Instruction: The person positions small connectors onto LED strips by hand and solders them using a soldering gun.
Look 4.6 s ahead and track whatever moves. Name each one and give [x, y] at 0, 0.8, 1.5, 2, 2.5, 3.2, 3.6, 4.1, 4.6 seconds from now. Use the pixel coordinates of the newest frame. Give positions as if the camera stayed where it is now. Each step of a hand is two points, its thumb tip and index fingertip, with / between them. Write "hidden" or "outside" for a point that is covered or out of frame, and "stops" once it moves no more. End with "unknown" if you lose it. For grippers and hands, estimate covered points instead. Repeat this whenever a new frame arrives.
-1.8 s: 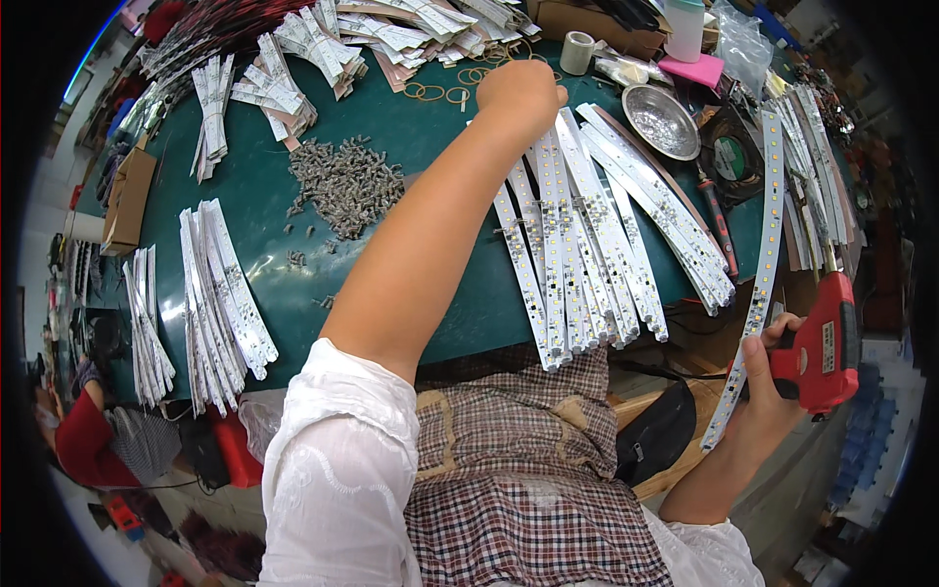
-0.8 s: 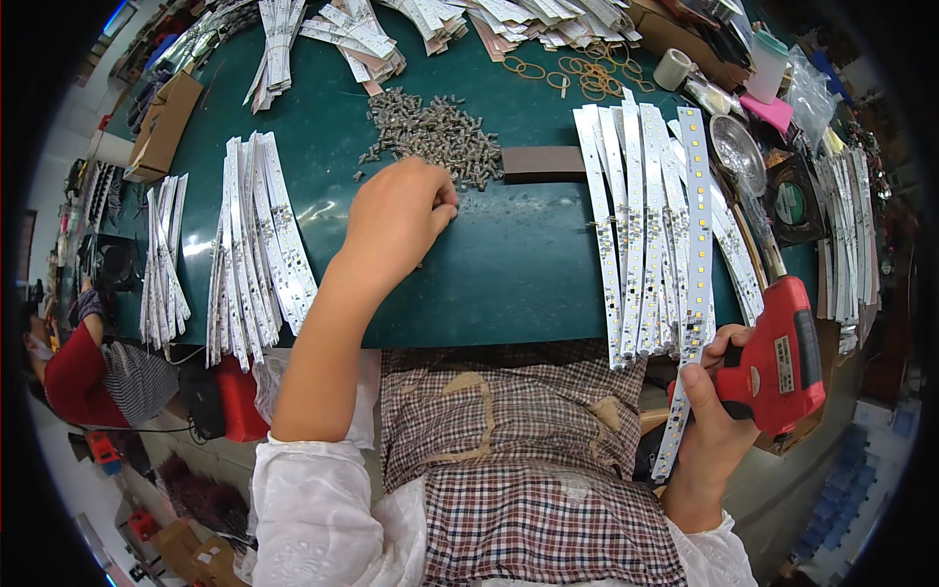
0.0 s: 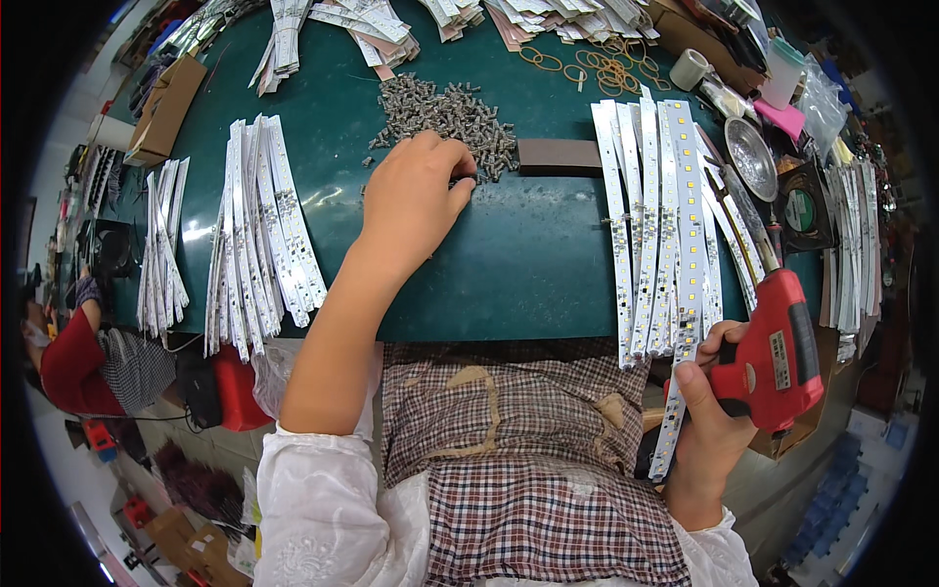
red soldering gun: [778, 346] [737, 321] [708, 319] [711, 322] [707, 322] [646, 312] [645, 306] [679, 347] [678, 357]
white LED strip: [690, 279] [649, 271] [616, 263] [617, 268] [614, 268] [608, 275] [590, 261] [566, 233] [577, 232]
small gray connector: hidden [501, 173] [604, 285] [608, 288] [601, 292] hidden hidden hidden [564, 220]
left hand: [463, 180]/[462, 170] [496, 183]/[489, 171] [592, 277]/[588, 260] [597, 280]/[598, 278] [594, 282]/[597, 285] [572, 279]/[571, 276] [555, 251]/[552, 254] [549, 211]/[544, 216] [552, 221]/[556, 200]
right hand: [679, 368]/[731, 329] [645, 345]/[684, 309] [609, 347]/[650, 306] [607, 354]/[653, 308] [605, 353]/[647, 311] [608, 342]/[651, 317] [608, 339]/[652, 312] [635, 369]/[666, 340] [629, 376]/[633, 365]

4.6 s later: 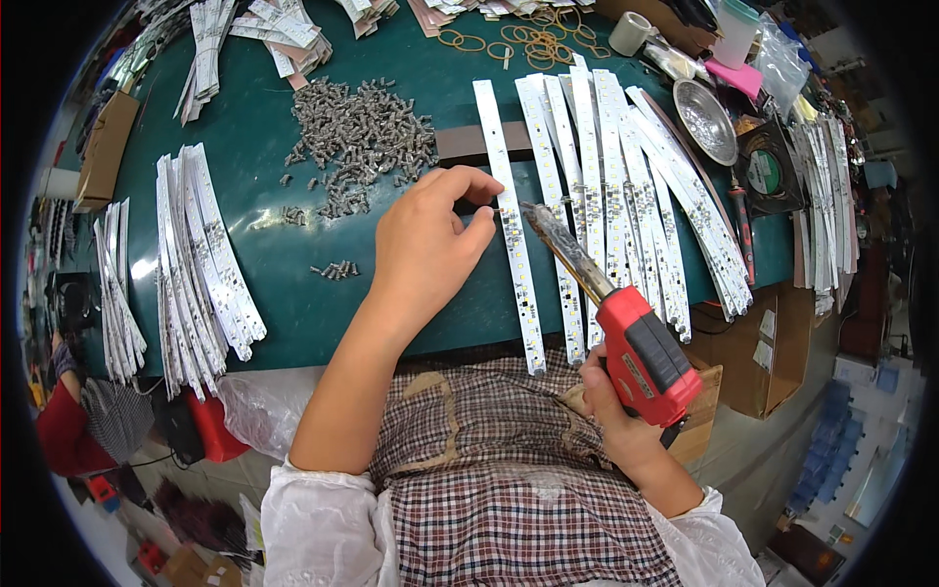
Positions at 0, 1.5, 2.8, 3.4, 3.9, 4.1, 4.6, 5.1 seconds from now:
red soldering gun: [640, 346] [798, 266] [856, 346] [821, 324] [767, 327] [751, 319] [680, 277] [666, 281]
white LED strip: hidden hidden [853, 291] [775, 280] [691, 265] [664, 261] [556, 232] [543, 240]
small gray connector: hidden hidden hidden [353, 151] [361, 165] [360, 167] [511, 259] [524, 268]
left hand: [484, 214]/[487, 190] [503, 227]/[501, 193] [377, 191]/[372, 172] [342, 149]/[347, 142] [353, 167]/[355, 163] [347, 167]/[358, 162] [494, 256]/[498, 241] [508, 262]/[513, 248]
right hand: [587, 372]/[591, 359] [750, 277]/[778, 264] [828, 303]/[843, 305] [752, 333]/[785, 296] [658, 356]/[714, 302] [636, 361]/[696, 299] [564, 326]/[609, 275] [556, 327]/[593, 283]

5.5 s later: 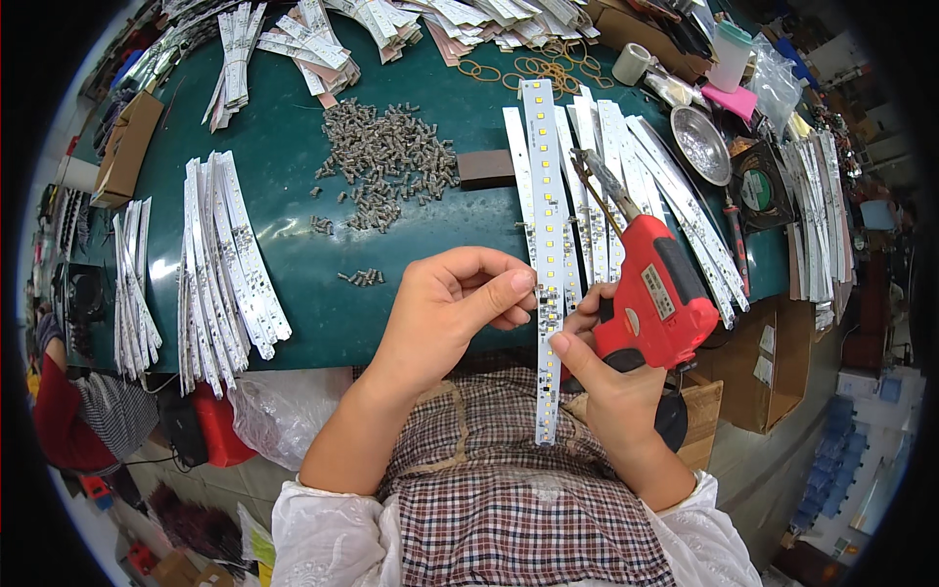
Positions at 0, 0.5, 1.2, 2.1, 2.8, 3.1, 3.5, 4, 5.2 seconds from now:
red soldering gun: [659, 291] [656, 292] [663, 301] [696, 328] [619, 348] [615, 346] [612, 345] [609, 345] [796, 337]
white LED strip: [550, 258] [550, 259] [548, 272] [500, 245] [502, 245] [502, 246] [502, 246] [501, 246] [494, 245]
small gray connector: [536, 277] [535, 278] hidden hidden [490, 235] [490, 234] [489, 234] [489, 235] hidden
left hand: [523, 275]/[530, 275] [525, 273]/[529, 278] [530, 272]/[526, 273] [487, 229]/[485, 231] [478, 238]/[486, 219] [480, 239]/[491, 221] [478, 238]/[491, 221] [481, 237]/[491, 225] [472, 238]/[483, 223]
right hand: [563, 332]/[595, 292] [560, 339]/[592, 296] [555, 344]/[593, 293] [599, 356]/[625, 313] [573, 375]/[580, 364] [565, 376]/[569, 369] [565, 373]/[569, 367] [561, 376]/[568, 370] [749, 326]/[757, 319]

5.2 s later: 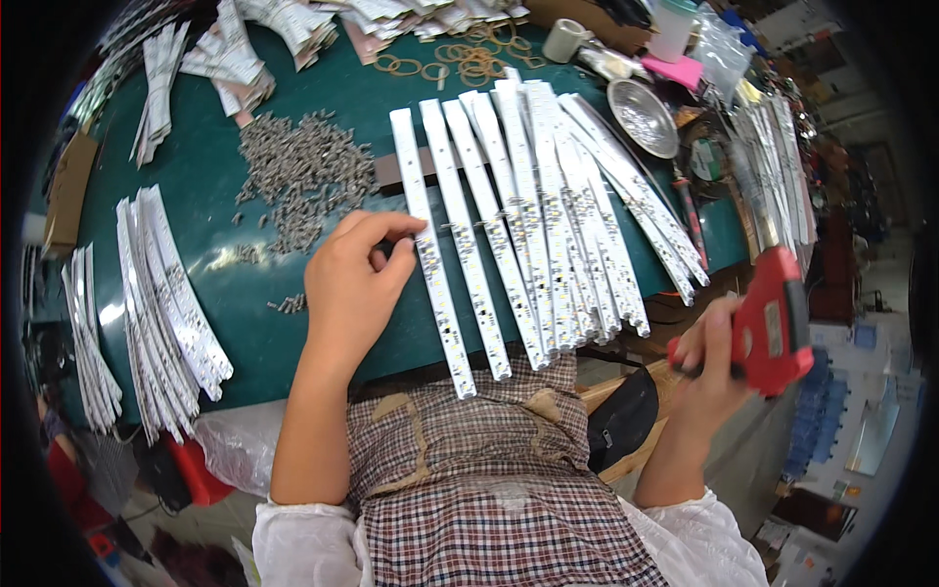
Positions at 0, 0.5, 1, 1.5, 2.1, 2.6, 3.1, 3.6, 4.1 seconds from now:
red soldering gun: [767, 318] [651, 184] [650, 176] [741, 177] [808, 320] [786, 335] [765, 340] [758, 329] [755, 317]
white LED strip: hidden hidden hidden [684, 195] [742, 288] [710, 300] [690, 307] [672, 301] [670, 291]
left hand: [405, 245]/[415, 227] [432, 280]/[430, 217] [444, 275]/[434, 218] [248, 221]/[242, 220] [290, 254]/[283, 243] [345, 217]/[334, 208] [351, 212]/[344, 207] [321, 208]/[316, 204] [340, 200]/[341, 190]
right hand: [714, 310]/[722, 302] [655, 222]/[678, 190] [637, 222]/[658, 191] [693, 212]/[716, 190] [737, 320]/[770, 296] [702, 344]/[745, 308] [683, 356]/[727, 319] [665, 355]/[710, 310] [665, 344]/[710, 303]

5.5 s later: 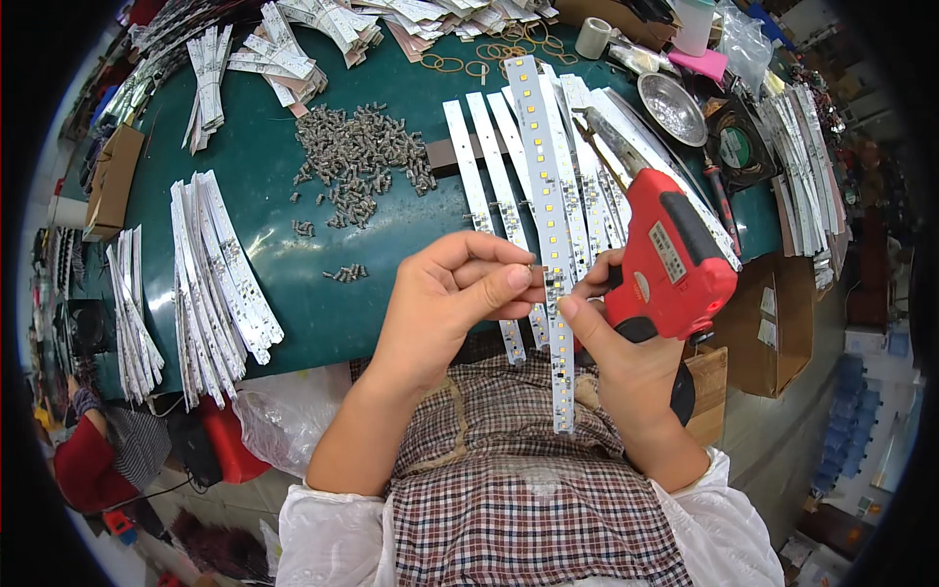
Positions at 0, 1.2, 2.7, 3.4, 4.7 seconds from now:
red soldering gun: [669, 252] [657, 274] [592, 316] [675, 318] [795, 204]
white LED strip: [553, 239] [518, 260] [462, 231] [467, 230] [462, 236]
small gray connector: [534, 270] [508, 269] [448, 221] hidden [445, 226]
left hand: [521, 270]/[520, 252] [505, 266]/[506, 250] [438, 225]/[444, 206] [443, 223]/[448, 206] [478, 111]/[432, 89]
right hand: [570, 299]/[603, 263] [559, 320]/[589, 277] [542, 354]/[545, 350] [608, 342]/[619, 329] [758, 210]/[784, 201]

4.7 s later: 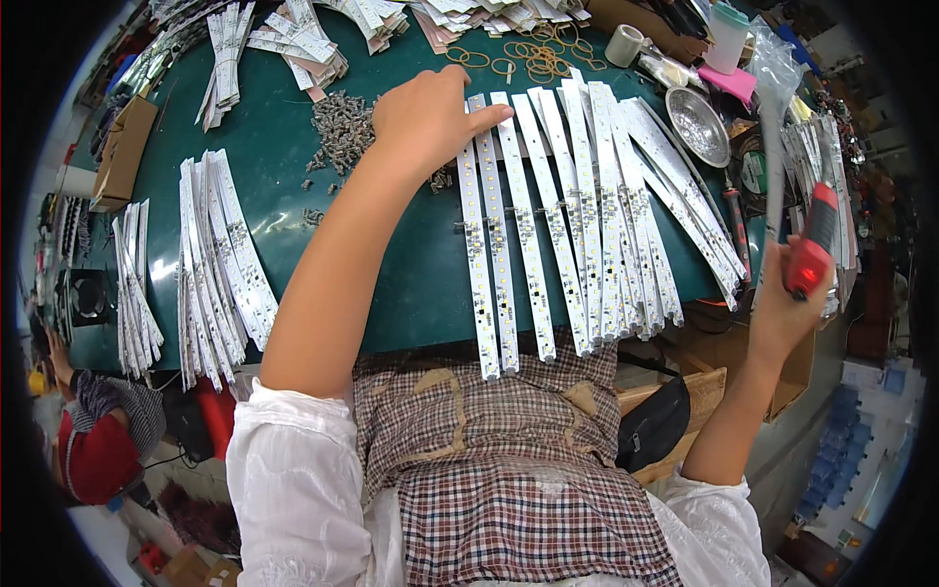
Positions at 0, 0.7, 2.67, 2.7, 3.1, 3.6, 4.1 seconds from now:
red soldering gun: [811, 242] [844, 347] [807, 343] [806, 342] [788, 326] [770, 320] [756, 320]
white LED strip: [773, 198] [825, 290] [758, 297] [757, 296] [728, 290] [705, 286] [686, 280]
left hand: [504, 113]/[458, 85] [513, 90]/[475, 104] [423, 189]/[409, 179] [415, 192]/[403, 182] [387, 194]/[381, 186] [400, 189]/[390, 187] [413, 177]/[399, 172]
right hand: [774, 243]/[802, 237] [792, 322]/[820, 316] [738, 347]/[773, 309] [737, 348]/[772, 309] [714, 339]/[752, 300] [685, 339]/[731, 301] [661, 349]/[713, 300]

